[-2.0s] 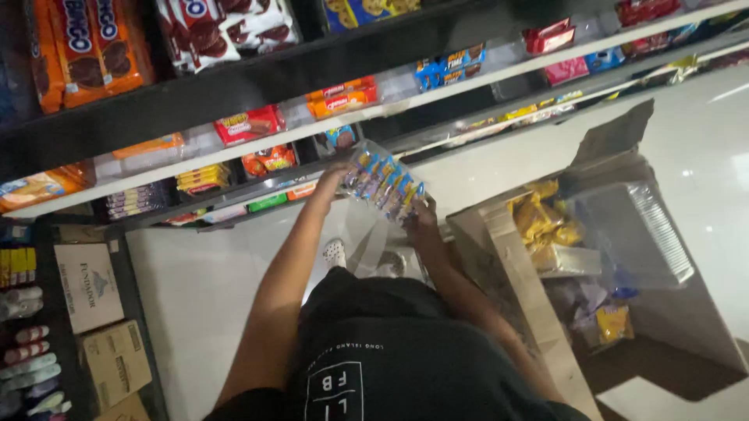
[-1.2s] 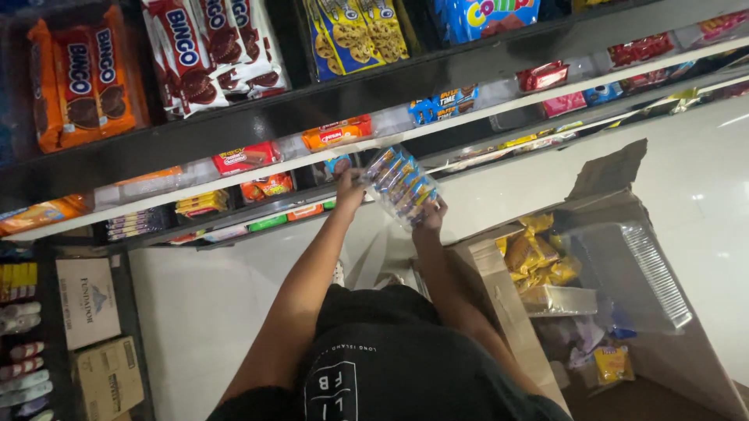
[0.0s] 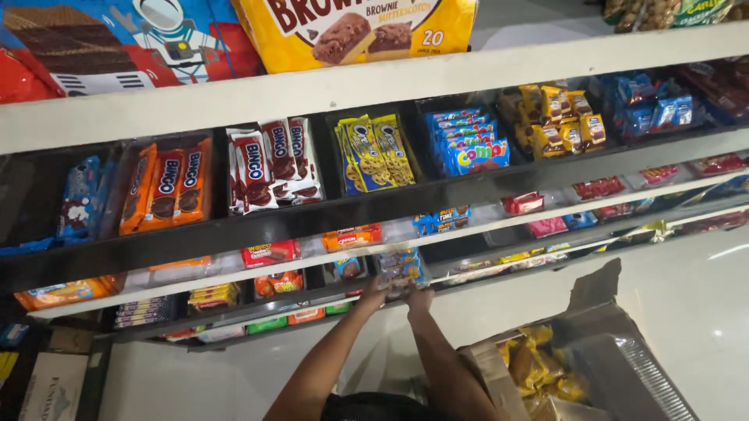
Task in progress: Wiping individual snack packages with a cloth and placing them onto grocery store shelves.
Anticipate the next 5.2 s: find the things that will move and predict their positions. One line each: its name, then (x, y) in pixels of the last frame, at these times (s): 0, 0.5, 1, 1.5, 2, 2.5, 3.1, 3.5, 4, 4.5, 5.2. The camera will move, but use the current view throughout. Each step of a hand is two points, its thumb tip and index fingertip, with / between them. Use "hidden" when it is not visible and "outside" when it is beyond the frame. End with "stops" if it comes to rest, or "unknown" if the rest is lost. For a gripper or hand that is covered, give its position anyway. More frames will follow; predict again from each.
clear tray of blue snack packs: (401, 269) (402, 265) (413, 258) (361, 277) (361, 277) (361, 277) (361, 277) (361, 277) (361, 277) (361, 277) hidden
empty clear plastic tray: (568, 410) (568, 410) (568, 410) (568, 410) (568, 410) (568, 410) (568, 410) outside outside outside outside
left hand: (394, 286)/(386, 270) (396, 288)/(386, 274) (400, 295)/(391, 281) (393, 294)/(387, 285) (421, 304)/(419, 299) (433, 399)/(439, 388) outside outside outside outside outside
right hand: (413, 278)/(418, 285) (406, 286)/(405, 271) (422, 251)/(434, 257) (422, 264)/(424, 261) (436, 314)/(435, 307) outside outside outside outside outside outside

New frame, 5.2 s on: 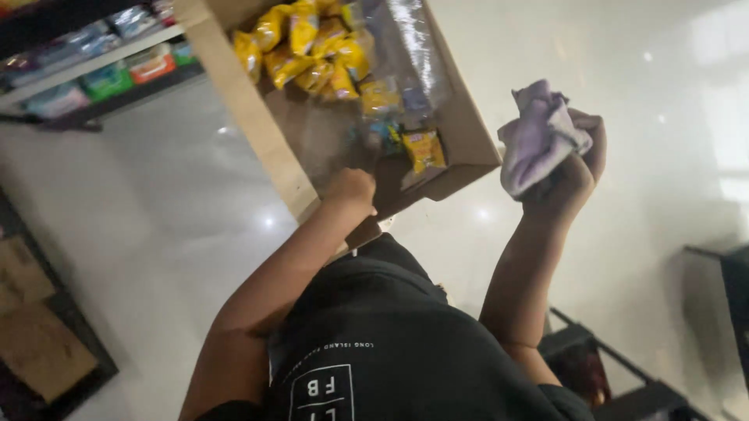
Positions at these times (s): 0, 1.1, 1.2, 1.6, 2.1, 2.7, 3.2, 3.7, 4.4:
purple and white cloth: (541, 138) (472, 149) (477, 146) (472, 123) (417, 106) (474, 122) (447, 96) (296, 145) (149, 249)
small blue snack pack: (384, 136) hidden hidden (374, 177) (415, 188) (394, 166) (377, 148) (282, 270) (110, 264)
left hand: (368, 208)/(360, 198) (365, 170)/(362, 166) (375, 174)/(370, 168) (383, 199)/(344, 173) (374, 111)/(363, 105) (379, 142)/(377, 137) (375, 137)/(365, 117) (280, 239)/(278, 217) (162, 255)/(150, 238)
right hand: (547, 158)/(555, 123) (495, 158)/(490, 120) (503, 158)/(492, 121) (499, 136)/(491, 100) (445, 105)/(436, 64) (517, 116)/(483, 92) (445, 118)/(469, 70) (294, 215)/(279, 194) (139, 282)/(131, 253)

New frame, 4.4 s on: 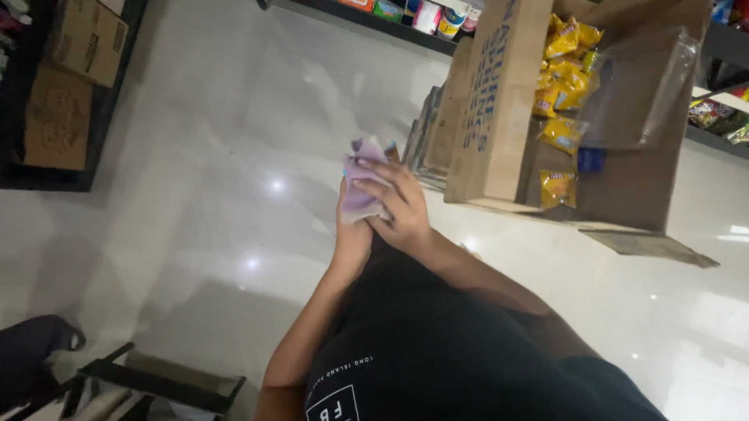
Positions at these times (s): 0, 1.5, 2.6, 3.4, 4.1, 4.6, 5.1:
purple and white cloth: (366, 181) outside outside outside outside outside outside
small blue snack pack: (349, 172) outside outside outside stops
left hand: (369, 194)/(371, 173) outside outside outside outside outside outside
right hand: (362, 205)/(366, 176) outside outside outside outside outside outside

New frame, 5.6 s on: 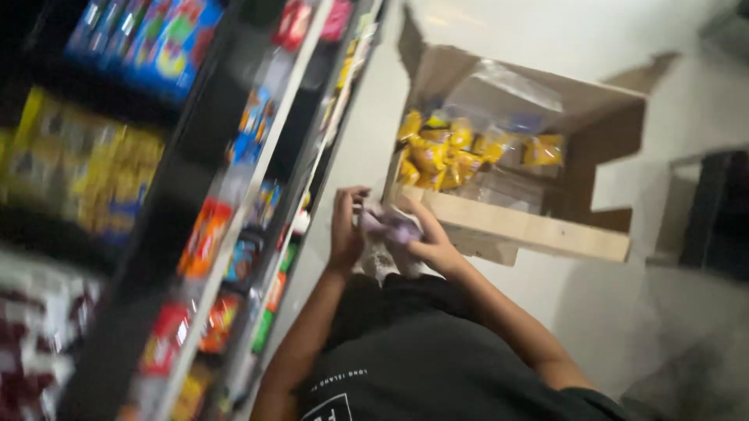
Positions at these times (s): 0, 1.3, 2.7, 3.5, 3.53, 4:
purple and white cloth: (390, 228) outside (716, 88) outside outside (701, 94)
empty clear plastic tray: (506, 96) (572, 84) (612, 54) (659, 57) (655, 58) (667, 61)
left hand: (367, 206)/(368, 188) (617, 73)/(620, 73) (724, 77)/(716, 78) (712, 53)/(734, 15) (719, 68)/(740, 27) (736, 105)/(717, 45)
right hand: (399, 244)/(390, 205) (738, 143)/outside (695, 99)/(723, 74) outside outside (700, 104)/(720, 71)

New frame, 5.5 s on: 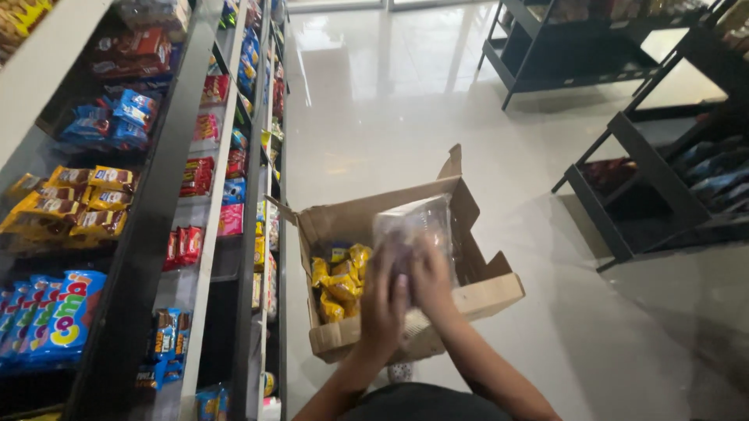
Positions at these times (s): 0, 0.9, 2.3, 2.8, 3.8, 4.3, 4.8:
purple and white cloth: (404, 260) (401, 293) (418, 259) (420, 262) (382, 299) (398, 287) (402, 301)
empty clear plastic tray: (412, 240) (406, 250) (414, 258) (429, 246) (404, 278) (405, 285) (389, 322)
left hand: (397, 277)/(386, 246) (389, 280)/(373, 245) (416, 319)/(419, 297) (411, 302)/(396, 257) (390, 296)/(355, 251) (391, 339)/(366, 273) (381, 370)/(371, 299)
right hand: (410, 255)/(404, 238) (415, 280)/(398, 260) (427, 246)/(428, 232) (431, 247)/(442, 226) (374, 321)/(375, 306) (400, 314)/(398, 268) (397, 324)/(390, 297)

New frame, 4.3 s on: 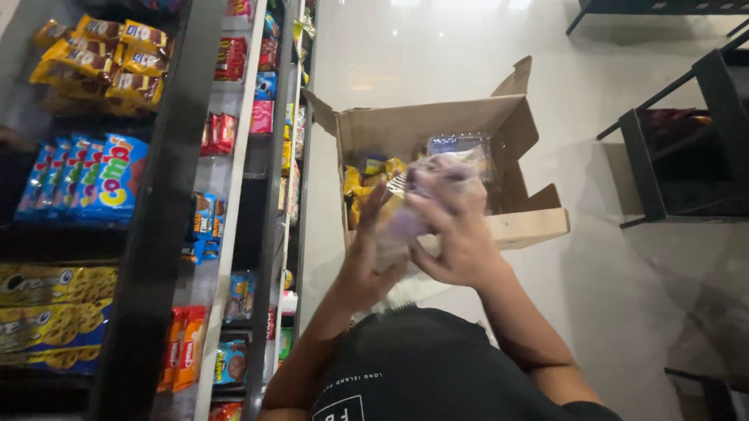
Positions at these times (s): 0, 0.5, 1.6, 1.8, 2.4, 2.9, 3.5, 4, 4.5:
purple and white cloth: (421, 205) (424, 219) (466, 252) (436, 258) (374, 239) (368, 244) (381, 242) (387, 229) (348, 265)
empty clear plastic tray: (427, 199) (404, 236) (413, 292) (378, 309) (267, 322) (271, 315) (280, 327) (279, 317) (282, 319)
left hand: (406, 256)/(382, 182) (393, 282)/(385, 210) (404, 319)/(395, 257) (362, 331)/(344, 275) (237, 339)/(196, 334) (241, 325)/(207, 313) (248, 332)/(214, 319) (250, 333)/(218, 313) (257, 334)/(217, 319)
right hand: (420, 233)/(423, 182) (417, 245)/(409, 213) (456, 255)/(455, 234) (428, 255)/(422, 236) (391, 259)/(376, 228) (380, 255)/(379, 242) (394, 252)/(391, 240) (398, 232)/(398, 222) (342, 266)/(340, 230)

